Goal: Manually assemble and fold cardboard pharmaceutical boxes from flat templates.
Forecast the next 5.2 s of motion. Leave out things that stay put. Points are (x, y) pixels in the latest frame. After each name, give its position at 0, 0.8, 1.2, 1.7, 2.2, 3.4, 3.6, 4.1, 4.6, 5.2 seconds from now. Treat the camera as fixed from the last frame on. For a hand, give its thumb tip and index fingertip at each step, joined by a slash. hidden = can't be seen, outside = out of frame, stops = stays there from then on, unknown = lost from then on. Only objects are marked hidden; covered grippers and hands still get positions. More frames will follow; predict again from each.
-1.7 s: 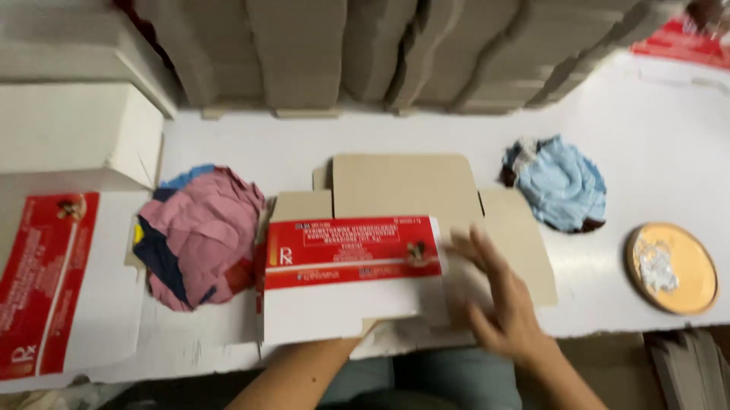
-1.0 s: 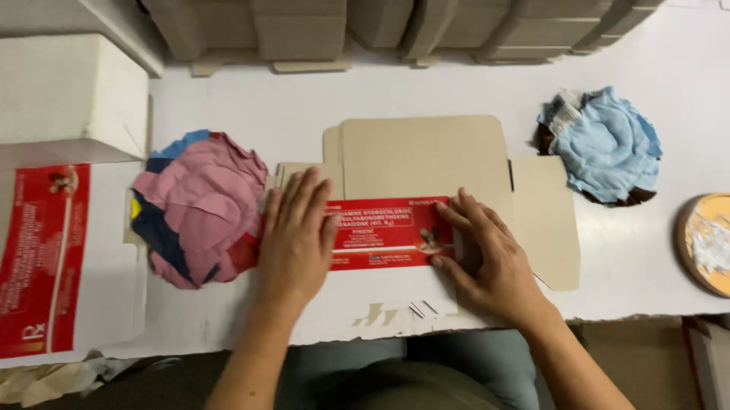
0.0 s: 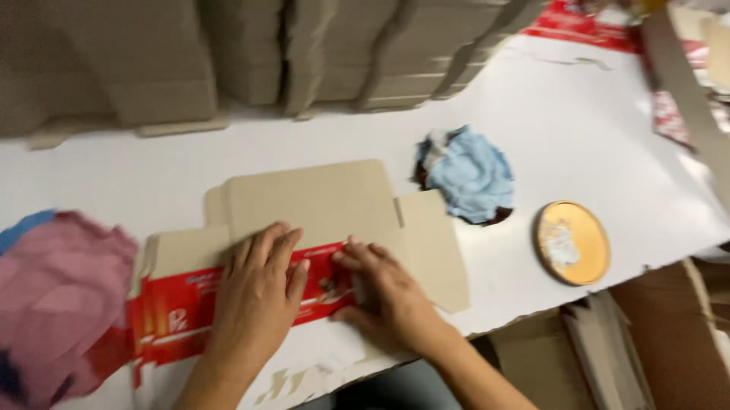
left hand: (300, 267)/(291, 233) (326, 258)/(308, 239) (327, 257)/(311, 240) (335, 256)/(320, 237) (335, 253)/(323, 239) (335, 252)/(323, 240) (334, 253)/(322, 240) (335, 254)/(325, 237) (330, 254)/(321, 237) (346, 274)/(320, 240)
right hand: (342, 315)/(354, 243) (551, 268)/(566, 254) (550, 267)/(574, 254) (534, 267)/(544, 241) (371, 275)/(358, 239) (379, 337)/(370, 301) (379, 336)/(370, 299) (477, 274)/(510, 228) (383, 269)/(380, 227) (346, 321)/(374, 220)

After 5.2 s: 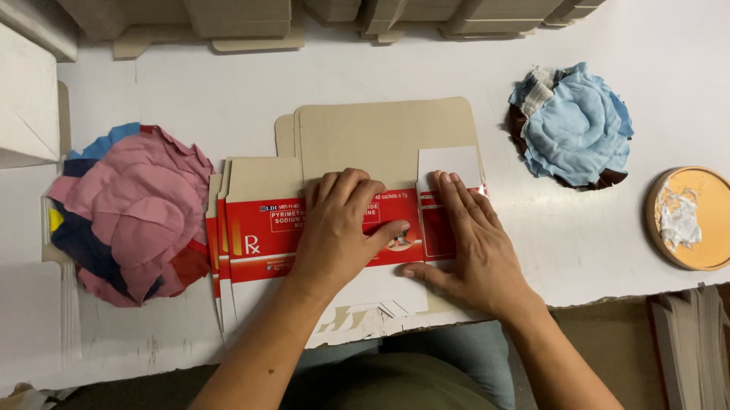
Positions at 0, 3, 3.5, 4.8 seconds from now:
left hand: (405, 230)/(381, 190) (359, 317)/(348, 269) (222, 172)/(220, 140) (408, 192)/(393, 172)
right hand: (400, 278)/(445, 175) (450, 279)/(462, 219) (418, 265)/(445, 189) (416, 275)/(456, 185)

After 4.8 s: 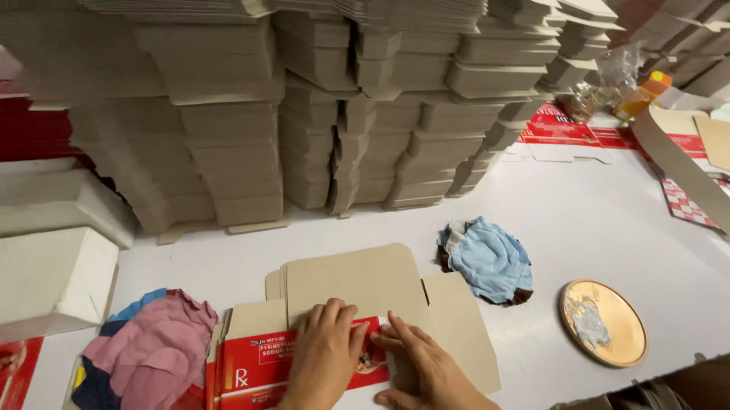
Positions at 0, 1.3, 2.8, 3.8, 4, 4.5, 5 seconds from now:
right hand: (381, 401)/(395, 313) (391, 354)/(401, 300) stops

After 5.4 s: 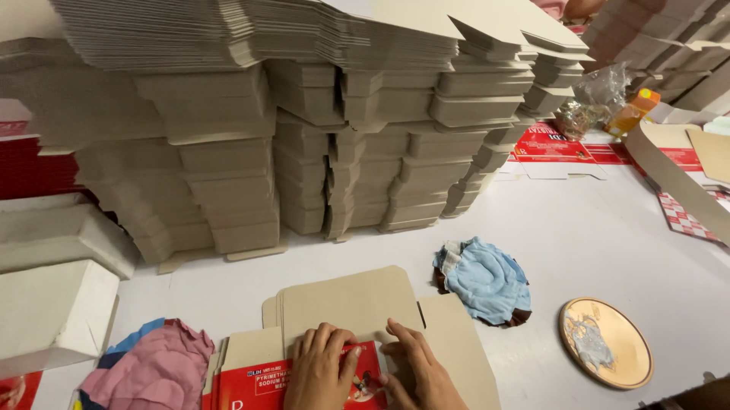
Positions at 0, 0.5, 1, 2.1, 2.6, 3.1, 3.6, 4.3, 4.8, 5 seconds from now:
right hand: (385, 376)/(392, 323) (382, 379)/(390, 320) (385, 373)/(389, 317) (577, 372)/(593, 348) (580, 365)/(597, 343) (523, 347)/(559, 309) (367, 383)/(387, 330) (374, 379)/(389, 329) stops

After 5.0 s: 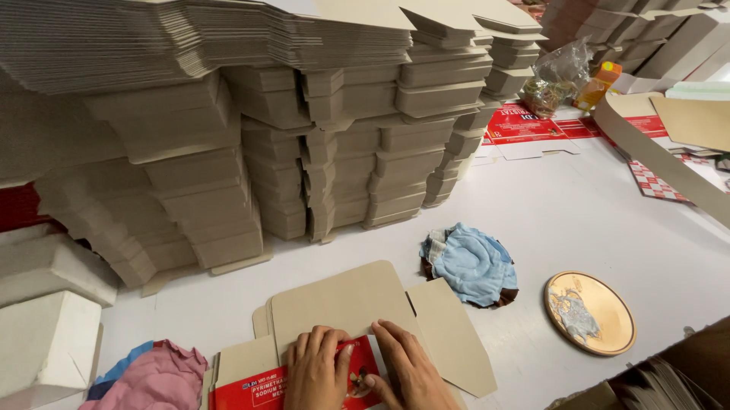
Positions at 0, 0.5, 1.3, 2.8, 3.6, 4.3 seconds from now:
red and white printed carton blank: (340, 354) (339, 357) (339, 367) (340, 364) (336, 368) (322, 354)
left hand: (350, 346)/(345, 337) (349, 350)/(343, 339) (351, 352)/(343, 344) (351, 349)/(345, 344) (361, 362)/(345, 347) (373, 364)/(355, 325)
right hand: (366, 376)/(378, 327) (379, 368)/(378, 318) (371, 385)/(365, 341) (493, 359)/(505, 315) outside/(377, 326) (386, 356)/(379, 302)

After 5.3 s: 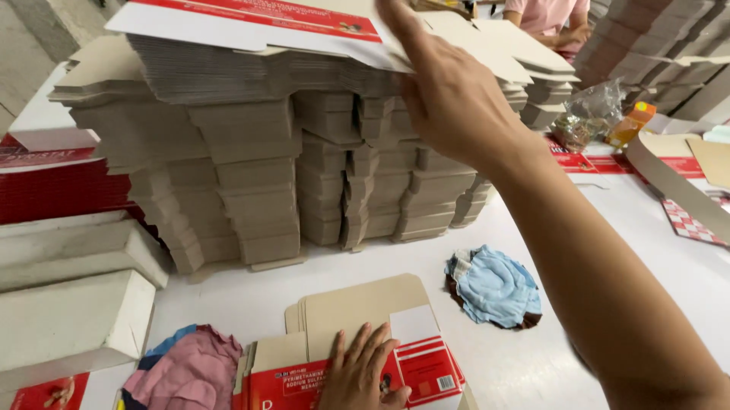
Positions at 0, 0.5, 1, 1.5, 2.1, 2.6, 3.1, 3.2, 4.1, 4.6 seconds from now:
red and white printed carton blank: (359, 364) (371, 383) hidden hidden hidden hidden hidden hidden hidden hidden
red and white printed carton blank: (359, 32) (325, 216) (374, 367) (370, 380) (372, 376) (368, 368) (366, 368) (366, 370) (368, 364) (371, 373)
left hand: (408, 391)/(389, 341) (407, 408)/(388, 355) (300, 409)/(296, 367) (246, 362)/(250, 336) (335, 398)/(313, 369) (383, 362)/(376, 339) (393, 361)/(380, 358) (394, 361)/(381, 358) (395, 360)/(382, 348) (390, 360)/(382, 352)
right hand: (404, 69)/(388, 0) (414, 340)/(393, 305) (412, 403)/(415, 366) (411, 409)/(400, 361) outside/(403, 353) outside/(416, 351) (595, 376)/(623, 335) (592, 378)/(616, 337) (591, 373)/(618, 352) (418, 395)/(410, 355)

